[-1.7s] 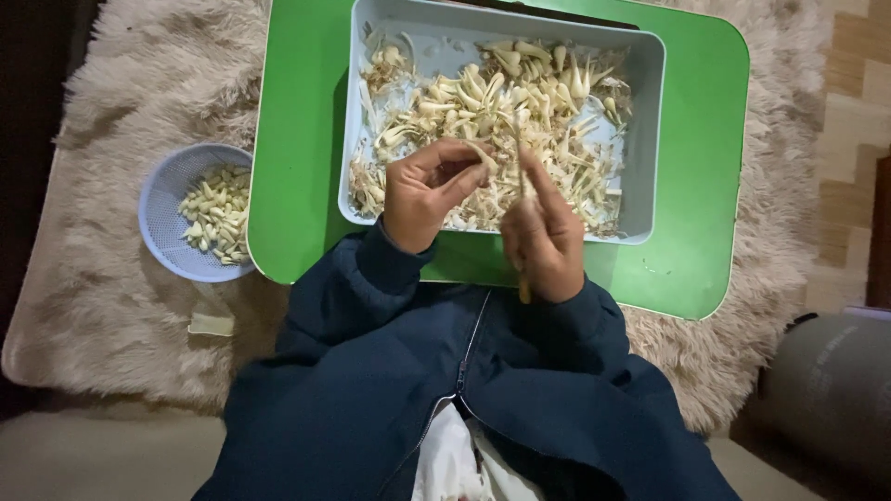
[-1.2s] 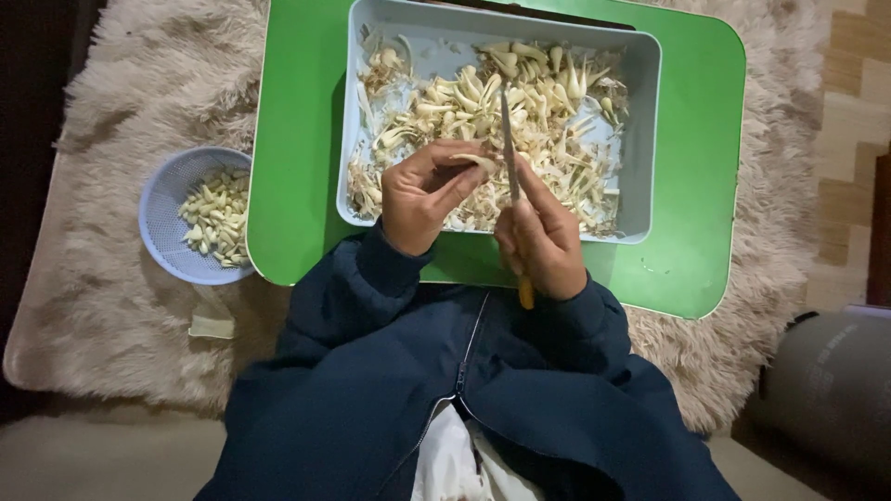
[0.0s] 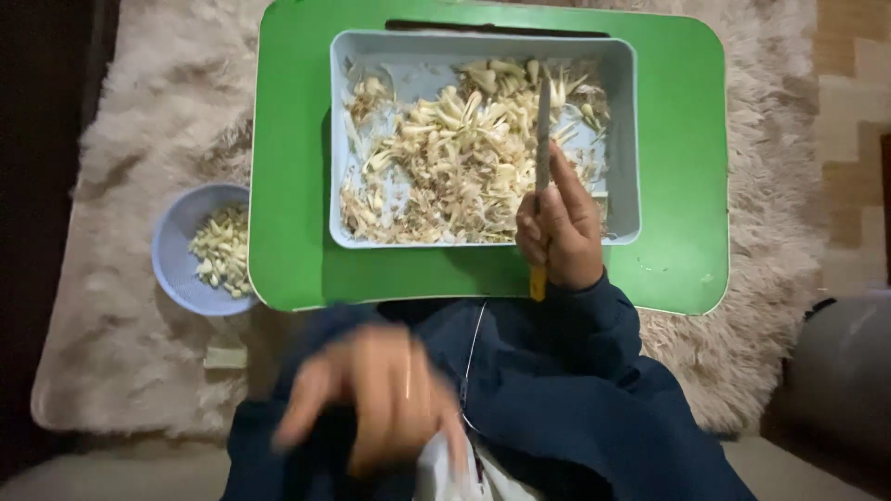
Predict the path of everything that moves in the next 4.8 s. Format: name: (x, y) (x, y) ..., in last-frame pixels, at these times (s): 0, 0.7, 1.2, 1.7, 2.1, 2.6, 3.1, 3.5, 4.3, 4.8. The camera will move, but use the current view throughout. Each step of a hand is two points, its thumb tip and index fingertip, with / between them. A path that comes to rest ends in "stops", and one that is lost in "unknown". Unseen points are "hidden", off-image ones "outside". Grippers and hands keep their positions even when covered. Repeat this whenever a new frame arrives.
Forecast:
knife with yellow handle: (542, 189) (537, 189) (537, 190) (536, 190) (519, 207) (503, 226) (513, 229) (538, 219) (487, 222) (515, 220)
left hand: (283, 421)/(361, 437) (287, 485)/(372, 482) (273, 476)/(370, 479) unknown
right hand: (546, 194)/(549, 142) (544, 191)/(545, 142) (542, 192)/(542, 142) (546, 194)/(549, 141) (524, 211)/(517, 160) (508, 225)/(488, 183) (500, 225)/(503, 161) (536, 208)/(538, 146) (486, 230)/(474, 176) (512, 222)/(508, 161)

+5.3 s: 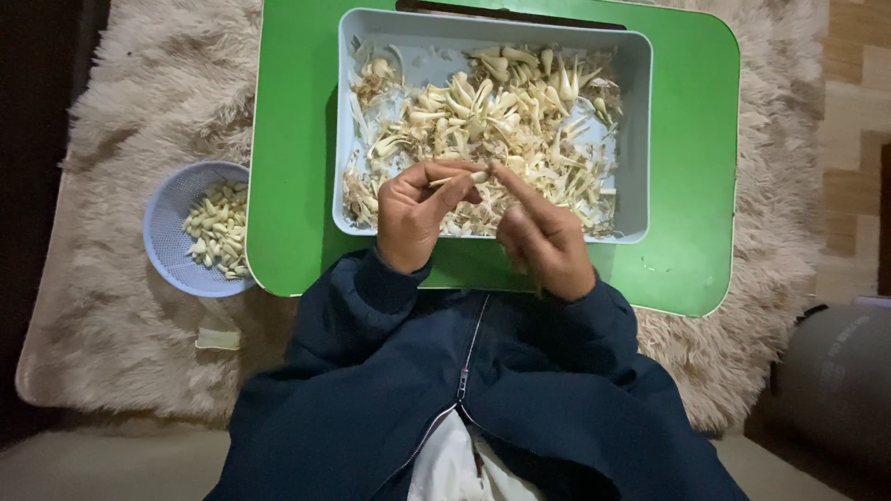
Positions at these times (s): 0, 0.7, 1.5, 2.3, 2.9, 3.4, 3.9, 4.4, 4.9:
knife with yellow handle: (515, 216) (497, 227) (500, 225) (460, 277) (472, 280) (436, 268) (567, 184) (609, 173) (590, 184)
small pale scallion bulb with thin stem: (466, 178) (467, 172) hidden (397, 266) hidden hidden hidden hidden hidden
left hand: (473, 179)/(471, 180) (468, 170)/(467, 175) (462, 182)/(458, 163) (395, 276)/(394, 279) (306, 254)/(304, 255) (264, 206)/(254, 200) (412, 135)/(433, 117) (472, 136)/(487, 126) (469, 134)/(474, 123)
right hand: (515, 216)/(501, 166) (496, 230)/(487, 173) (504, 233)/(489, 183) (468, 282)/(450, 273) (473, 289)/(464, 274) (442, 259)/(446, 256) (567, 213)/(571, 194) (611, 185)/(574, 152) (585, 198)/(578, 143)

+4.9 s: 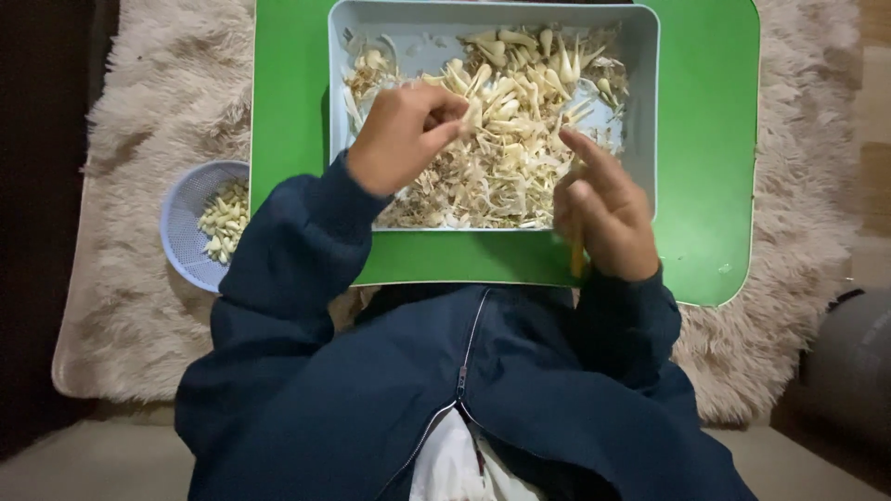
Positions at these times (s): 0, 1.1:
knife with yellow handle: (576, 173) (483, 225)
small pale unpeeled scallion bulb: (468, 121) (454, 200)
left hand: (456, 125)/(460, 113) (458, 208)/(467, 181)
right hand: (570, 188)/(564, 131) (495, 232)/(491, 160)

